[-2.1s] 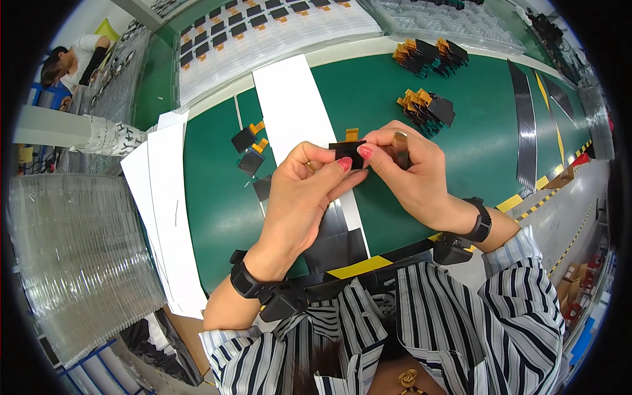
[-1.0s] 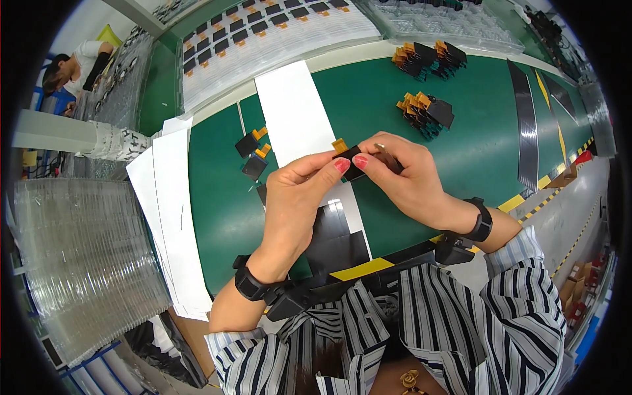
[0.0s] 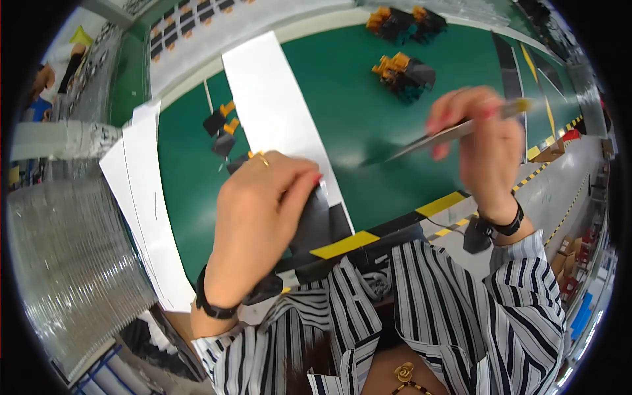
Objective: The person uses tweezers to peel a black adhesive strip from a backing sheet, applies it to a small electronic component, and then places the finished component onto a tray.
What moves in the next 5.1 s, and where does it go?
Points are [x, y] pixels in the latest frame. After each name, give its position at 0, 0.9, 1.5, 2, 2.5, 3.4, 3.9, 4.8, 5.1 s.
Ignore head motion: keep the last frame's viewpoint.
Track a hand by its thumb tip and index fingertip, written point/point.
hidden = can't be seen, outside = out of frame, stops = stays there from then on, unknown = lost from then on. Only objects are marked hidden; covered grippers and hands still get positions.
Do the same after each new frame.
metal tweezers: [449, 134] [387, 163] [379, 98] [372, 85] [379, 99] [391, 132] [378, 115] [369, 110] [382, 137]
black display module with orange ribbon: [237, 164] [243, 170] [263, 114] [288, 126] [288, 121] [289, 112] [311, 127] [314, 137] [309, 139]
black adhesive strip: hidden [329, 207] [308, 141] [309, 122] [303, 114] [293, 100] [309, 121] [313, 147] [314, 156]
left hand: [303, 180]/[301, 163] [247, 190]/[240, 166] [261, 116]/[259, 101] [282, 126]/[281, 111] unknown
right hand: [462, 105]/[443, 104] [406, 141]/[388, 144] [408, 80]/[398, 65] [399, 70]/[393, 60] unknown

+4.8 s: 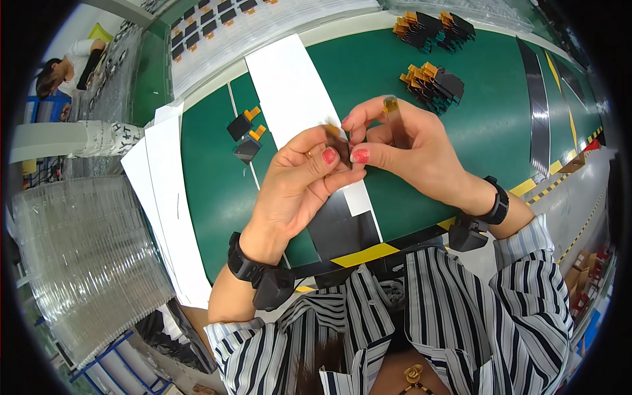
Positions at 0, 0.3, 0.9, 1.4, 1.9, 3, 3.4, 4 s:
metal tweezers: [395, 122] [406, 151] [407, 153] [403, 124] [395, 140] [485, 77] [468, 145] [393, 157]
black display module with orange ribbon: [340, 146] [334, 148] [346, 154] [355, 137] [349, 141] [450, 80] [451, 87] [451, 87]
black adhesive strip: [339, 156] [340, 166] [348, 144] [354, 128] hidden hidden hidden hidden
left hand: [328, 151]/[330, 143] [326, 152]/[330, 144] [345, 165]/[345, 153] [337, 153]/[316, 143] [342, 156]/[337, 148] [338, 153]/[334, 123] [328, 187]/[328, 171] [327, 232]/[326, 209]
right hand: [361, 150]/[354, 125] [368, 164]/[364, 141] [372, 156]/[365, 148] [365, 144]/[365, 135] [364, 147]/[363, 142] [467, 70]/[460, 70] [495, 115]/[473, 112] [405, 137]/[390, 149]

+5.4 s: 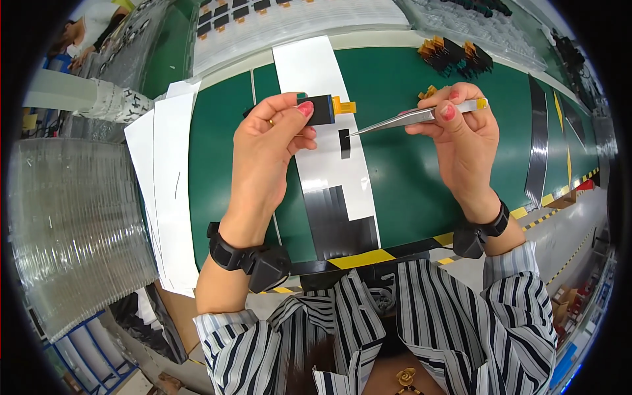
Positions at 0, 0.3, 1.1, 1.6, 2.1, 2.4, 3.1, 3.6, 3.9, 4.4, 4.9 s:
metal tweezers: [417, 117] [411, 109] [411, 98] [447, 149] [417, 143] [428, 135] [412, 146] [488, 110] [475, 166] [396, 164] [414, 172]
black display module with orange ribbon: [316, 110] [321, 117] [328, 127] [336, 110] [361, 133] [374, 128] [367, 144] [463, 109] stops
black adhesive strip: [345, 144] [343, 130] [346, 125] [340, 98] [358, 125] [370, 120] hidden hidden hidden hidden hidden
left hand: [301, 109]/[301, 99] [307, 114]/[303, 105] [317, 123]/[314, 114] [329, 126]/[321, 122] [358, 147]/[345, 143] [347, 141]/[338, 136] [353, 147]/[353, 130] [353, 139]/[350, 110] [332, 166]/[334, 148] [323, 228]/[323, 204] [291, 174]/[289, 154]
right hand: [446, 106]/[449, 95] [441, 100]/[440, 91] [442, 89]/[437, 85] [418, 131]/[416, 111] [385, 135]/[381, 121] [389, 130]/[389, 121] [387, 138]/[389, 136] [481, 99]/[476, 98] [499, 142]/[477, 152] [395, 158]/[385, 160] [433, 153]/[416, 150]

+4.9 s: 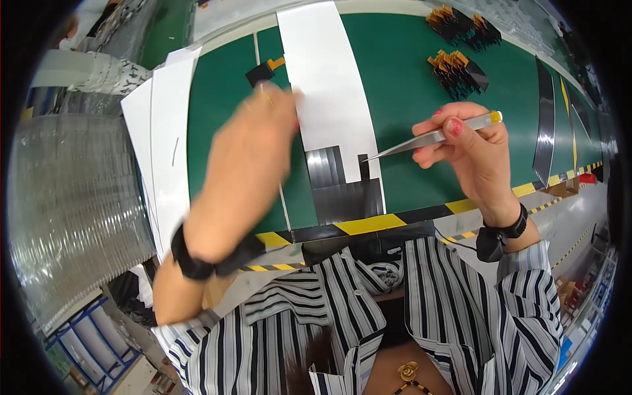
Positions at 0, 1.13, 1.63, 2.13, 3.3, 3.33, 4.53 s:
metal tweezers: [433, 137] [445, 83] [445, 73] [445, 63] [452, 104] [451, 104] [396, 124]
black display module with orange ribbon: [260, 74] [332, 68] [349, 86] [354, 90] [392, 86] [391, 87] [359, 91]
black adhesive strip: [364, 168] [365, 113] [370, 102] [374, 92] [388, 80] [387, 81] hidden
left hand: [296, 137]/[294, 115] [333, 74]/[330, 56] [348, 90]/[348, 70] [355, 94]/[354, 73] [364, 99]/[355, 91] [359, 96]/[351, 88] [345, 87]/[344, 93]
right hand: [454, 119]/[435, 114] [474, 67]/[471, 62] unknown

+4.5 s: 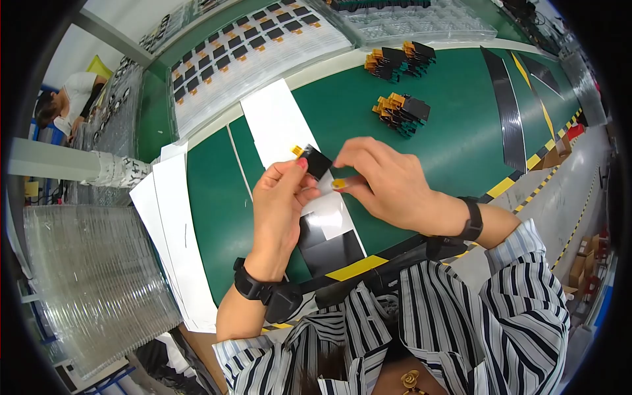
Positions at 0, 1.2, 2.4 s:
metal tweezers: [350, 182] [400, 187] [400, 187]
black display module with orange ribbon: [315, 162] [393, 170] hidden
left hand: [303, 163]/[304, 167] [379, 167]/[377, 164] [376, 127]/[412, 102]
right hand: [351, 183]/[348, 159] [397, 155]/[390, 145] [407, 151]/[414, 117]

